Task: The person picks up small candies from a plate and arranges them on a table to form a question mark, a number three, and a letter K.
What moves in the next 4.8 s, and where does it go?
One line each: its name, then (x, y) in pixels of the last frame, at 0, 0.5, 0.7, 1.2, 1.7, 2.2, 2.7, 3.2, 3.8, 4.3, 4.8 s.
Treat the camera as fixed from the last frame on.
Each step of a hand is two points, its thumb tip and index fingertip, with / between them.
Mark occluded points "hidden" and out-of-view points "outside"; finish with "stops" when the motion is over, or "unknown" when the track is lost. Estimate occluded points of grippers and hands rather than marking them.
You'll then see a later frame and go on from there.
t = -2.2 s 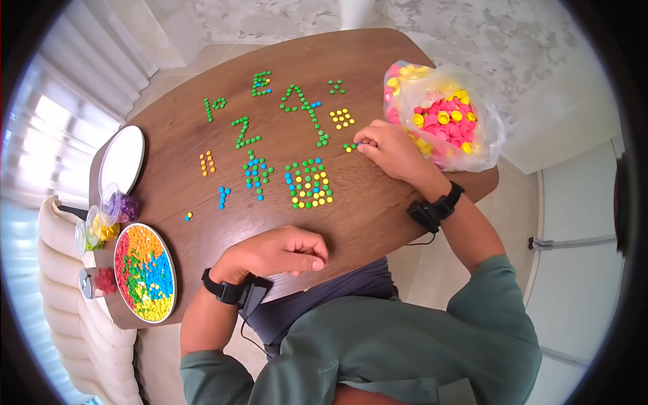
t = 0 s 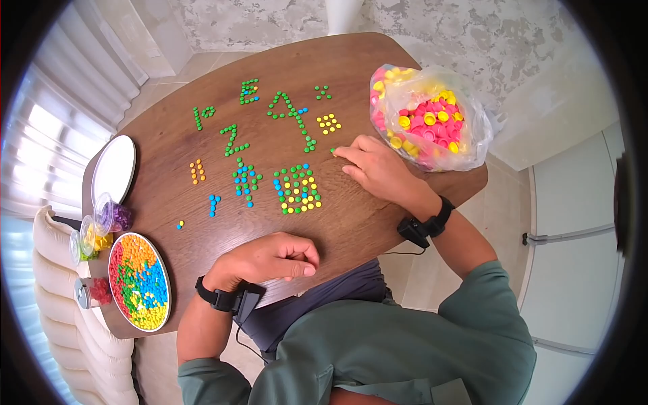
yellow candy: hidden hidden hidden hidden (358, 154) (358, 154) (361, 155) (363, 156) (351, 171) (346, 165) (344, 163)
right hand: (346, 171)/(339, 154) (351, 176)/(347, 158) (352, 176)/(349, 154) (354, 176)/(352, 156) (362, 177)/(354, 160) (365, 165)/(364, 151) (363, 153)/(364, 148) (365, 159)/(366, 154) (353, 174)/(354, 167) (349, 168)/(352, 162) (348, 168)/(353, 164)

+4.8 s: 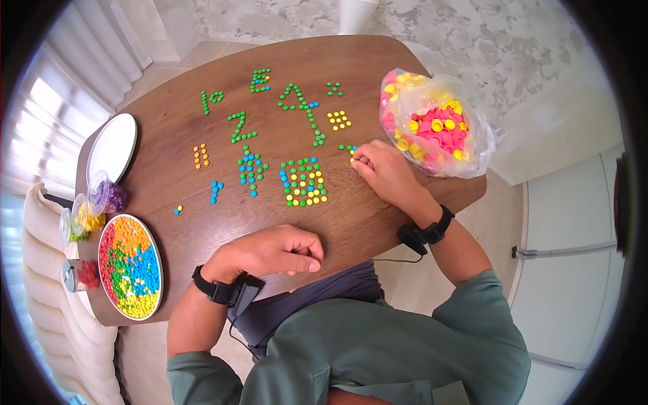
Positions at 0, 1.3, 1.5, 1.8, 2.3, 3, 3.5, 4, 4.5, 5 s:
right hand: (356, 165)/(361, 162) (361, 169)/(363, 165) (357, 170)/(359, 165) (356, 169)/(359, 166) (355, 170)/(358, 163) (355, 179)/(358, 173) (360, 183)/(364, 176) (352, 185)/(355, 177) stops

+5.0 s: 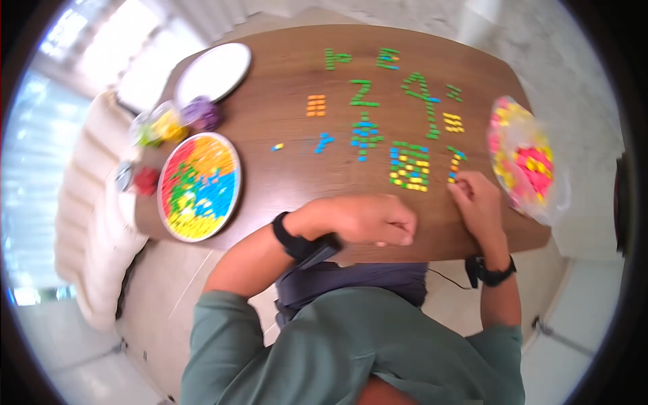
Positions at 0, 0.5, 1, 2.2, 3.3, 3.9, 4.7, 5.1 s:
left hand: (406, 242)/(399, 240) (214, 187)/(208, 177) (241, 177)/(238, 170) (446, 172)/(444, 170) (449, 178)/(448, 171) (454, 165)/(453, 161) (449, 168)/(452, 164) (449, 170)/(451, 166)
right hand: (453, 187)/(459, 180) (458, 189)/(463, 184) (462, 198)/(465, 194) (503, 195)/(495, 186) stops

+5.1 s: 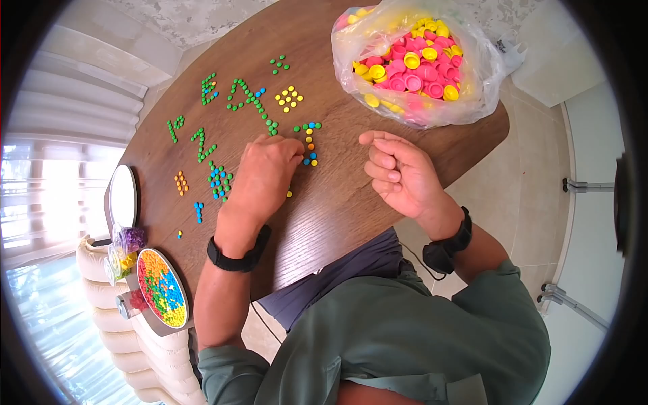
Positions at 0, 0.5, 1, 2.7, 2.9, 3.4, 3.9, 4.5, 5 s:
left hand: (298, 159)/(300, 152) (297, 161)/(299, 155) (304, 167)/(303, 161) (302, 167)/(301, 157) (299, 166)/(298, 157) (321, 173)/(324, 155) (348, 211)/(355, 196) (327, 208)/(327, 198) (339, 244)/(336, 239)
right hand: (381, 140)/(363, 139) (378, 145)/(357, 143) (378, 145)/(358, 143) (373, 150)/(354, 146) (373, 150)/(354, 146) (355, 173)/(333, 157) (346, 211)/(319, 177) (349, 183)/(327, 170) (348, 164)/(330, 131)

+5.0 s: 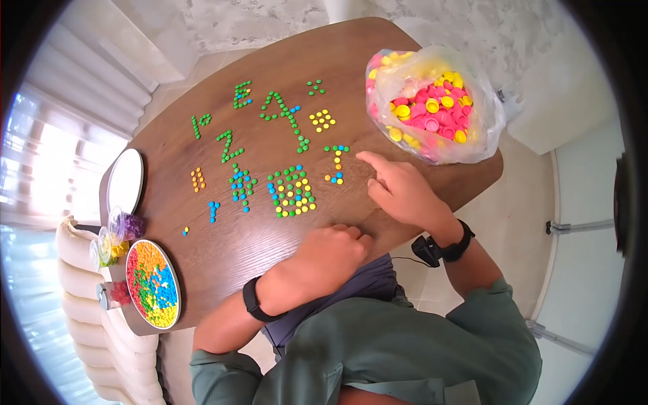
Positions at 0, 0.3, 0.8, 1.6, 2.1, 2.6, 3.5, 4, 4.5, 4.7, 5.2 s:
left hand: (356, 256)/(354, 252) (352, 262)/(360, 252) (346, 270)/(352, 261) (349, 270)/(353, 261) (318, 276)/(314, 272) (153, 290)/(145, 285) (155, 284)/(151, 281) (142, 280)/(142, 283) (133, 279)/(133, 280) (158, 284)/(156, 280) (233, 271)/(228, 273)
right hand: (375, 185)/(362, 155) (361, 175)/(340, 142) (380, 177)/(369, 169) (395, 160)/(382, 161) (382, 167)/(374, 163) (362, 183)/(359, 180) (358, 190)/(352, 181) (353, 223)/(340, 223) (245, 299)/(238, 305) (210, 290)/(202, 301) (221, 245)/(200, 250)

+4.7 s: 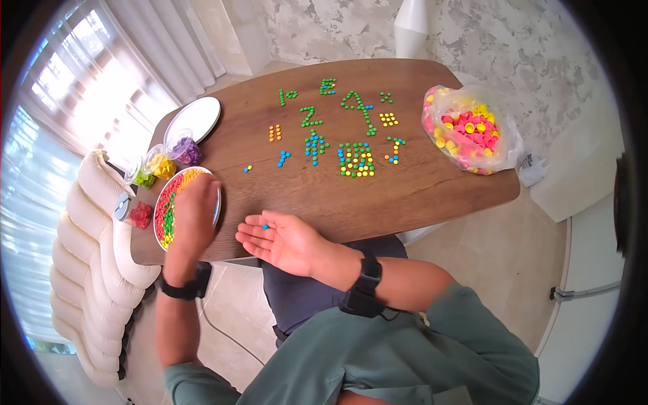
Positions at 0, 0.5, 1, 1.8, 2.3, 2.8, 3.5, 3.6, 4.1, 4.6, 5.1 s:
handful of mixed candies: hidden hidden (337, 202) (308, 190) (292, 184) (298, 186) stops
left hand: (215, 187)/(213, 185) (301, 190)/(298, 189) (303, 158)/(303, 155) (255, 133)/(258, 136) (254, 135)/(257, 138) (282, 191)/(284, 174) (290, 199)/(292, 169) (291, 199)/(294, 170) (285, 211)/(290, 179) (284, 220)/(292, 186) (287, 213)/(290, 180)
right hand: (264, 210)/(249, 220) (293, 173)/(272, 171) (334, 178)/(329, 179) (282, 189)/(288, 182) (291, 191)/(292, 181) (312, 199)/(307, 178) (311, 216)/(309, 179) (307, 216)/(307, 180) (309, 219)/(307, 183) (307, 226)/(305, 188) (310, 231)/(307, 192)

